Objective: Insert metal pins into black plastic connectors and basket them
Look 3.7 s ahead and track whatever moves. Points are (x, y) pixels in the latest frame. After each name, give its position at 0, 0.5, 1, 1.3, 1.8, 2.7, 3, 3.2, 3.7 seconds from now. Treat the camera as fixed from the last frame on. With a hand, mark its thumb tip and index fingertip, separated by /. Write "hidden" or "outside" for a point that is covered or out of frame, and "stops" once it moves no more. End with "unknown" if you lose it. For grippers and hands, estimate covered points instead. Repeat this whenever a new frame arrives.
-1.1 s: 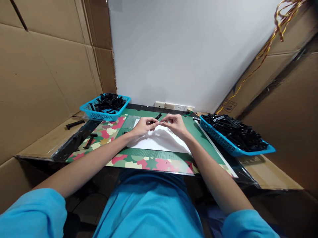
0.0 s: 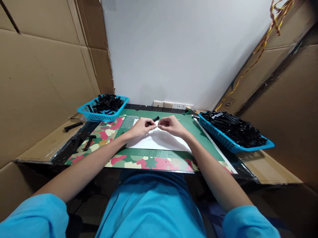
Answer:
black plastic connector: (153, 121) (157, 130) stops
left hand: (157, 126)/(156, 127) (159, 132)/(160, 128) (160, 135)/(162, 131) (160, 134)/(162, 133) (161, 133)/(161, 134) stops
right hand: (159, 126)/(159, 128) (165, 129)/(166, 130) (164, 130)/(164, 130) (163, 129)/(163, 129) (163, 128)/(163, 129) (164, 121)/(164, 125) (163, 118)/(162, 121) (160, 119)/(162, 123) (159, 120)/(162, 124)

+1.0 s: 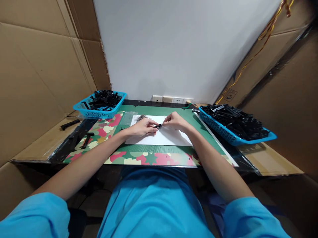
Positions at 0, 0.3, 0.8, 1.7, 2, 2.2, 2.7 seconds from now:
right hand: (163, 125)/(164, 125) (163, 124)/(163, 125) (162, 123)/(162, 124) (164, 115)/(163, 120) (162, 112)/(162, 116) (159, 114)/(161, 118) (159, 115)/(162, 119)

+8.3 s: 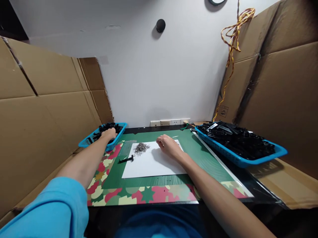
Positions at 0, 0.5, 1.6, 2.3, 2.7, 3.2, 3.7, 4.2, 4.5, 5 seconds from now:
black plastic connector: hidden (114, 118) (154, 147) (152, 148) (152, 149) (151, 149) (151, 149) (153, 146) stops
left hand: (121, 134)/(115, 133) (113, 119)/(111, 120) (155, 142)/(154, 135) (157, 143)/(157, 147) (157, 142)/(157, 147) (158, 143)/(158, 145) (158, 142)/(158, 145) (155, 141)/(158, 143) (156, 141)/(160, 142) (157, 142)/(160, 142)
right hand: (159, 141)/(159, 146) (167, 147)/(166, 147) (160, 141)/(160, 139) (157, 145)/(160, 142) (156, 145)/(159, 143) (156, 143)/(160, 143) (157, 142)/(158, 144) (159, 141)/(159, 142) (161, 142)/(159, 142) (162, 142)/(158, 143)

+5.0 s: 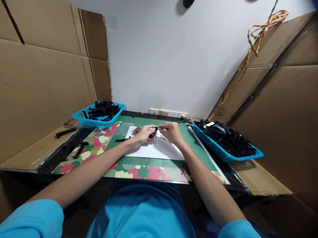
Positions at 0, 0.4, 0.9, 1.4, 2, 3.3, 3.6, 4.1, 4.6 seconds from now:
left hand: (158, 128)/(160, 128) (158, 129)/(159, 132) (157, 130)/(158, 132) (156, 129)/(158, 132) (157, 128)/(158, 131) (156, 138)/(158, 139) (157, 139)/(157, 139) (156, 139)/(156, 141) (152, 130)/(154, 125)
right hand: (162, 129)/(157, 129) (161, 131)/(156, 130) (160, 130)/(157, 130) (160, 131)/(156, 131) (160, 133)/(157, 131) (159, 125)/(160, 129) (159, 125)/(160, 128) (159, 127)/(159, 130) (166, 127)/(164, 129)

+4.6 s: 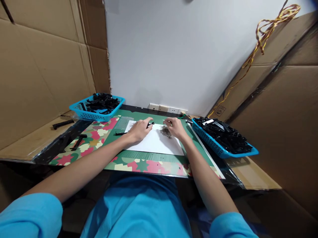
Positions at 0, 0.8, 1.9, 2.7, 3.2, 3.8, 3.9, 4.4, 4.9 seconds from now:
black plastic connector: (149, 124) (150, 125) (152, 123) (150, 121) (137, 111) (138, 114) stops
left hand: (152, 125)/(154, 120) (153, 125)/(157, 126) (156, 124)/(157, 124) (153, 123)/(157, 121) (141, 112)/(141, 113) (141, 115)/(143, 116) stops
right hand: (166, 122)/(164, 124) (161, 127)/(163, 129) (156, 121)/(158, 126) (161, 124)/(160, 124) (151, 126)/(149, 124) (148, 125)/(147, 125) (148, 125)/(147, 125) (147, 124)/(147, 126) (145, 126)/(147, 127)

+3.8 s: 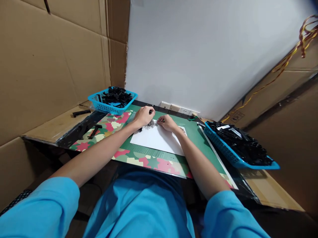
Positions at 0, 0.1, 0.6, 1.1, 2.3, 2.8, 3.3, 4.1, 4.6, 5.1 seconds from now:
left hand: (153, 112)/(155, 113) (154, 113)/(156, 114) (154, 113)/(156, 114) (154, 114)/(156, 115) (156, 115)/(158, 115) (158, 115)/(160, 116) (156, 116)/(158, 116) (160, 113)/(160, 115) stops
right hand: (158, 122)/(158, 123) (158, 122)/(158, 123) (157, 122)/(158, 124) (156, 123)/(158, 124) (159, 115)/(160, 118) (161, 114)/(162, 117) (161, 116)/(164, 120) (162, 115)/(162, 117) stops

